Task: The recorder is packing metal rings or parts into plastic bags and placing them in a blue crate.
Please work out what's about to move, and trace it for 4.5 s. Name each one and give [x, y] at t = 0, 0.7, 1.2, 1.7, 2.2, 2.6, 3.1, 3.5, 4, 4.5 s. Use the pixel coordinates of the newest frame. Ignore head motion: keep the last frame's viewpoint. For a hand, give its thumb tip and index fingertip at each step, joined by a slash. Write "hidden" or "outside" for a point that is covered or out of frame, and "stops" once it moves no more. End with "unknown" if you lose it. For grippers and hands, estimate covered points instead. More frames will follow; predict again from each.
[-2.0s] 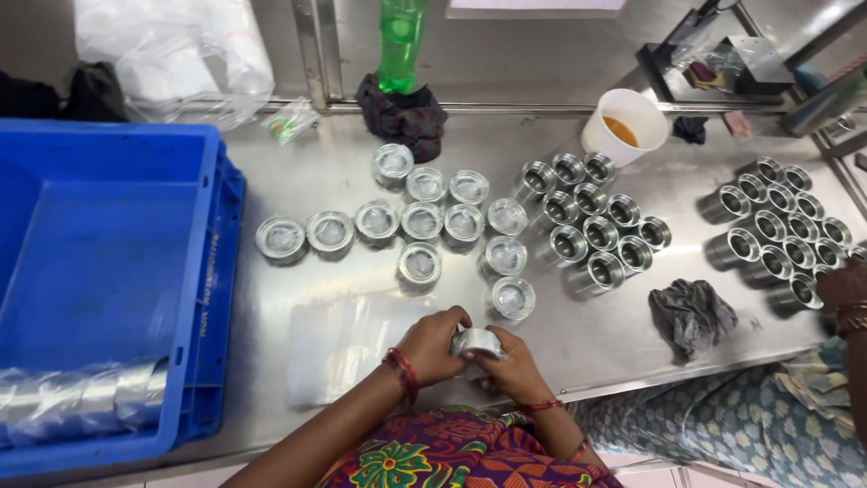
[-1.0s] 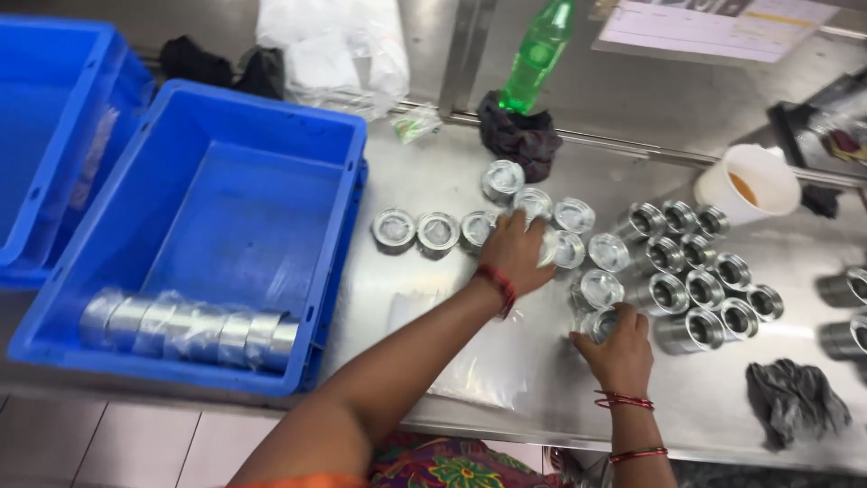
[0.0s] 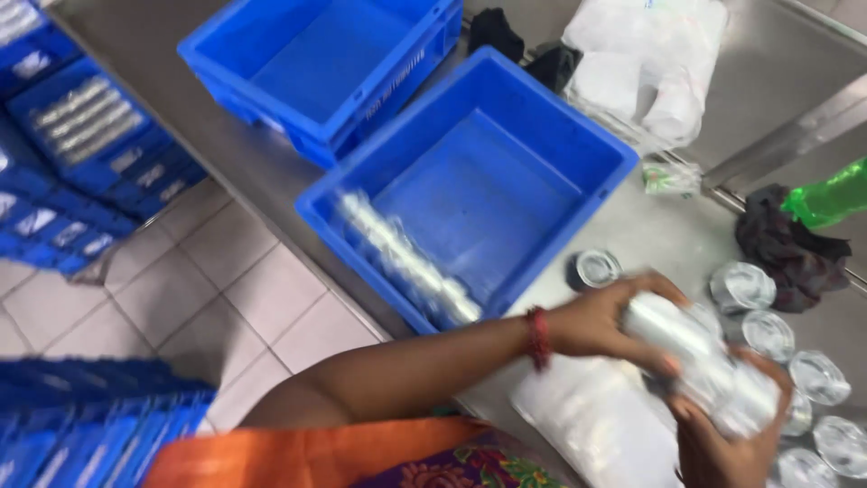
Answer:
stack of bagged metal rings: [702, 363] [417, 217] [402, 213] [387, 199] stops
stack of bagged metal rings: hidden hidden hidden hidden hidden [647, 307] [498, 222] [450, 237] stops
left hand: [660, 371]/[675, 312] [448, 209]/[446, 215] [434, 222]/[427, 213] [575, 263]/[599, 242] [610, 293]/[630, 271] [616, 316]/[617, 276] [465, 256]/[514, 203] [423, 267]/[484, 244] [520, 278]/[571, 213] [713, 401]/[730, 355]

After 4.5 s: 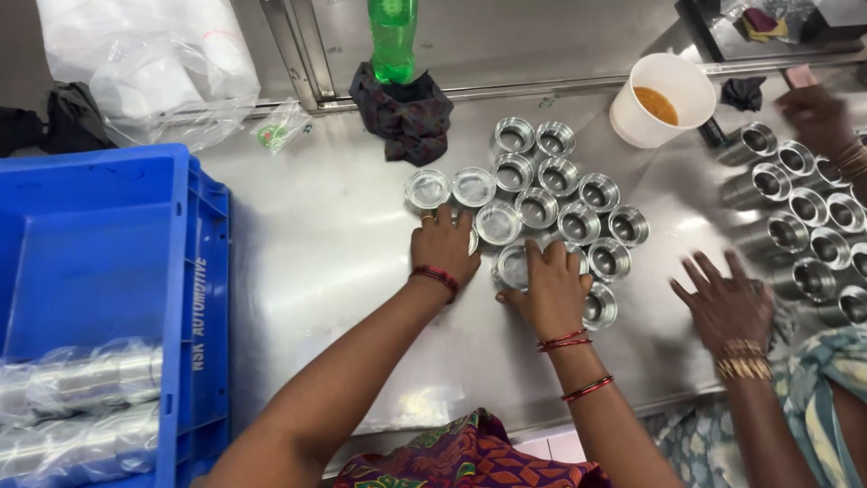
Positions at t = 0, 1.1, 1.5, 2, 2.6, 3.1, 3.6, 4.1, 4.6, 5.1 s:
stack of bagged metal rings: hidden [311, 263] [20, 300] [52, 320] [26, 330] [33, 319] [67, 325] stops
metal ring: hidden hidden hidden hidden [575, 300] [575, 300] [566, 288] [507, 334] [491, 332] [521, 328]
left hand: [476, 260]/[460, 216] [339, 270]/[321, 231] [32, 234]/[93, 243] [122, 269]/[124, 276] [39, 284]/[56, 264] [97, 290]/[89, 269] [450, 370]/[448, 358] [480, 337]/[481, 331] [469, 346]/[474, 323] [472, 350]/[470, 319]
right hand: [500, 301]/[528, 242] [360, 283]/[372, 225] [100, 263]/[113, 240] [87, 291]/[128, 261] [126, 306]/[116, 278] [168, 328]/[136, 269] [537, 305]/[584, 273] [509, 331]/[515, 312] [485, 337]/[493, 322] [509, 334]/[523, 316]

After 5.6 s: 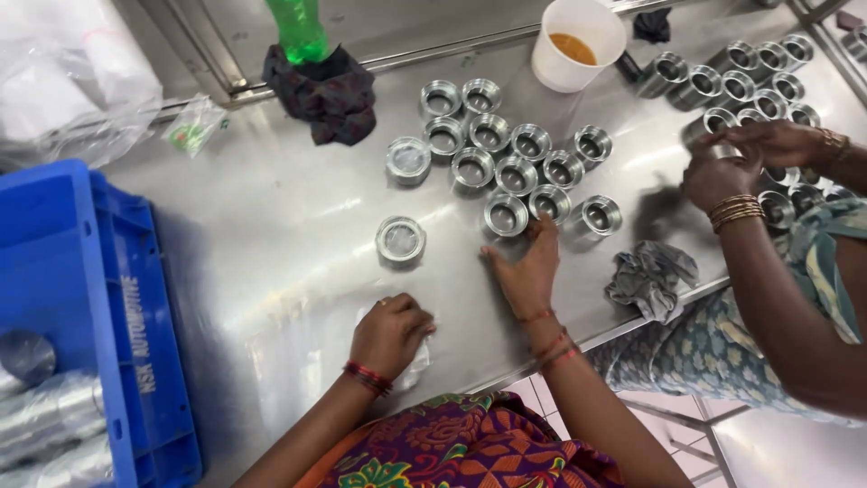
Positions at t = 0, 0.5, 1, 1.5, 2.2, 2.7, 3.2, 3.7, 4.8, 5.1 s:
metal ring: [505, 217] [482, 267] [446, 304] [435, 289] [352, 220] stops
metal ring: [471, 168] [471, 168] [471, 168] [471, 168] [476, 187] [464, 280] [419, 280] [397, 196] stops
metal ring: [444, 137] [444, 137] [444, 137] [444, 137] [444, 137] [444, 137] [444, 137] [448, 138] [439, 286] [430, 286]
left hand: [431, 326]/[427, 321] [416, 306]/[414, 301] [432, 298]/[429, 290] [425, 306]/[417, 288] [409, 304]/[407, 305] [427, 280]/[424, 276] [411, 287]/[405, 268] [422, 330]/[417, 322] [427, 288]/[422, 273] [415, 296]/[415, 279]
right hand: [486, 248]/[539, 214] [478, 282]/[499, 233] [433, 324]/[428, 281] [433, 312]/[433, 286] [461, 213]/[472, 166] [454, 312]/[439, 258] [430, 297]/[425, 272] [450, 195]/[423, 153] [428, 290]/[439, 280] [435, 314]/[428, 277]

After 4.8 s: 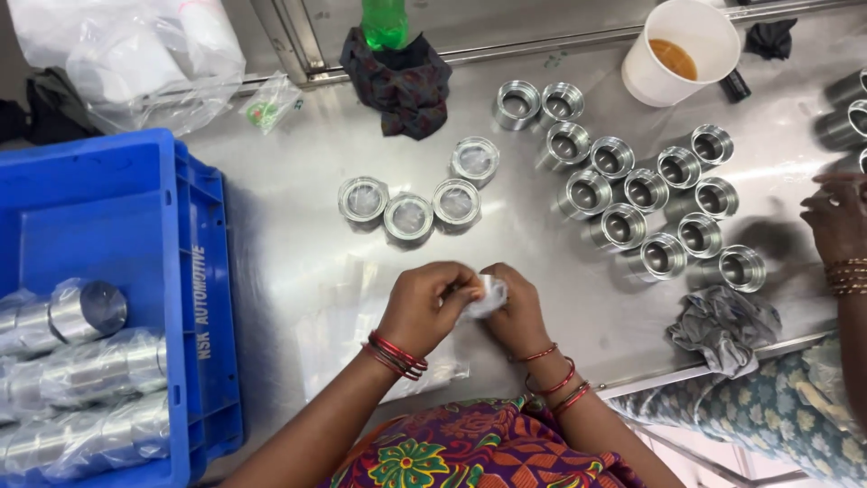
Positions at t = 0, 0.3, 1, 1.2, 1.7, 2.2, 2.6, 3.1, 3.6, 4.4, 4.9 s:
metal ring: [488, 294] [481, 293] [500, 228] stops
metal ring: [588, 191] [588, 191] [582, 193] [541, 270] [509, 317] [511, 297] [603, 233] stops
metal ring: hidden hidden hidden hidden [621, 229] [621, 229] [621, 229] [543, 308] [519, 315] [545, 263] [443, 235]
metal ring: hidden hidden hidden hidden [680, 266] [680, 266] [680, 266] [680, 266] [680, 266] [680, 266] [543, 333]
left hand: [478, 296]/[474, 280] [461, 301]/[463, 284] [476, 310]/[473, 309] [470, 306]/[467, 302] [497, 313]/[499, 306] [476, 301]/[472, 289] [471, 320]/[463, 308] [479, 310]/[478, 303] [506, 304]/[508, 297] [469, 326]/[467, 317] [482, 318]/[480, 311]
right hand: [474, 296]/[486, 287] [481, 322]/[477, 284] [549, 213]/[597, 188] [521, 285]/[547, 259] [499, 359]/[485, 289] [492, 324]/[493, 297] [552, 287]/[571, 243] [529, 316]/[560, 256] [484, 324]/[488, 294] [552, 300]/[564, 265] [529, 335]/[541, 289]

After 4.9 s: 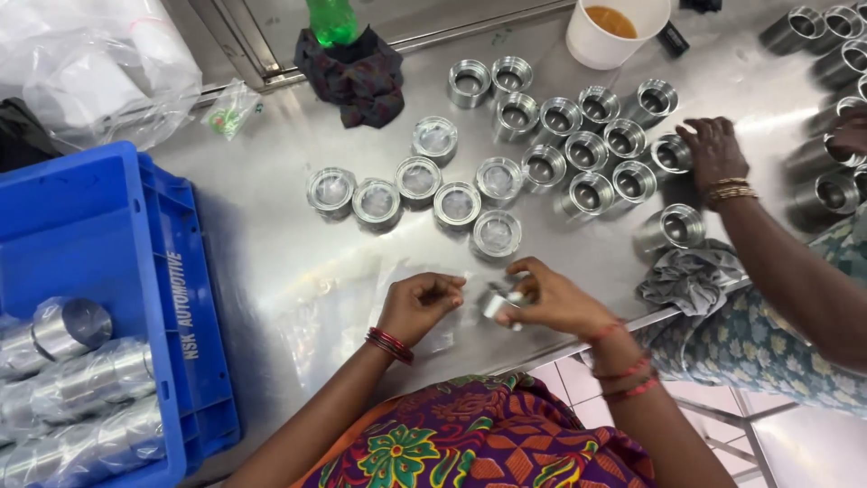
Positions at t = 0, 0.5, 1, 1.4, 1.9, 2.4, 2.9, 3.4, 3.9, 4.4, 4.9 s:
metal ring: [435, 138] [435, 138] [435, 138] [435, 138] [374, 149] [366, 144] stops
metal ring: [419, 179] [419, 179] [419, 179] [412, 181] [329, 174] stops
metal ring: [457, 205] [457, 205] [457, 205] [461, 204] [376, 185] [367, 188] stops
metal ring: [501, 301] [481, 304] [493, 298] [540, 257] [461, 208] [449, 199] stops
metal ring: [543, 165] [543, 165] [543, 165] [543, 165] [543, 165] [509, 279] [465, 315] [473, 284] [467, 283] [486, 213] [486, 213]
metal ring: hidden hidden [581, 206] [581, 206] [581, 206] [581, 206] [581, 206] [581, 206] [581, 206] [568, 211] [487, 302]
clear plastic bag: hidden hidden hidden hidden hidden [442, 304] [478, 315] [473, 288] [465, 283] hidden hidden
left hand: [457, 301]/[455, 294] [466, 289]/[465, 281] [473, 303]/[470, 284] [480, 221]/[482, 173] [399, 217]/[393, 185] [447, 299]/[446, 296] [475, 285]/[476, 277] [451, 285]/[453, 269] [456, 296]/[448, 274] [461, 333]/[461, 325] [471, 298]/[475, 289]
right hand: [506, 312]/[514, 267] [464, 305]/[473, 277] [486, 312]/[493, 284] [491, 290]/[536, 212] [452, 236]/[471, 160] [509, 305]/[506, 252] [455, 333]/[455, 271] [477, 307]/[469, 275] [463, 303]/[470, 279] [524, 242]/[541, 201] [504, 306]/[502, 276]

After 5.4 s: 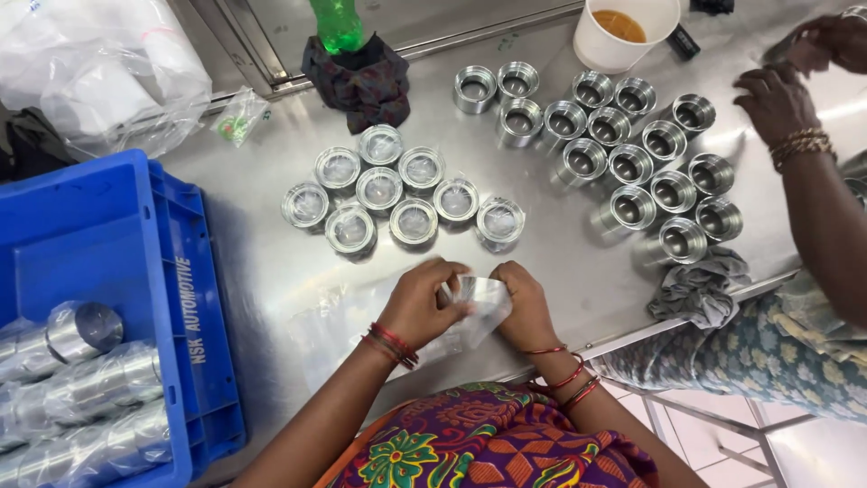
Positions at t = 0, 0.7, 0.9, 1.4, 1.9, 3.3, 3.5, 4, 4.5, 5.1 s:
stack of bagged metal rings: hidden hidden hidden hidden hidden hidden hidden [371, 271] [91, 302] [136, 313]
metal ring: [306, 205] [306, 205] [306, 205] [306, 205] [306, 205] [306, 205] [306, 205] [306, 205] [306, 205] [161, 241]
metal ring: [455, 199] [455, 199] [455, 199] [455, 199] [455, 199] [416, 203] [410, 217] hidden hidden hidden
metal ring: [477, 291] [522, 251] [522, 242] [522, 242] [522, 242] hidden hidden hidden hidden hidden
metal ring: [631, 207] [631, 207] [617, 205] [497, 313] [478, 296] [476, 273] [476, 273] hidden hidden hidden
left hand: [469, 304]/[469, 280] [447, 338]/[449, 329] [459, 326]/[454, 317] [476, 304]/[473, 298] [470, 313]/[465, 291] [441, 218]/[449, 179] [433, 215]/[441, 192] [360, 311]/[337, 241] [124, 338]/[95, 254] [142, 319]/[109, 231]
right hand: [474, 300]/[490, 288] [533, 284]/[531, 247] [585, 232]/[608, 190] [514, 324]/[514, 282] [473, 308]/[486, 288] [486, 291]/[492, 238] [482, 287]/[488, 236] [380, 302]/[388, 230] [98, 334]/[57, 265] [261, 245]/[235, 207]

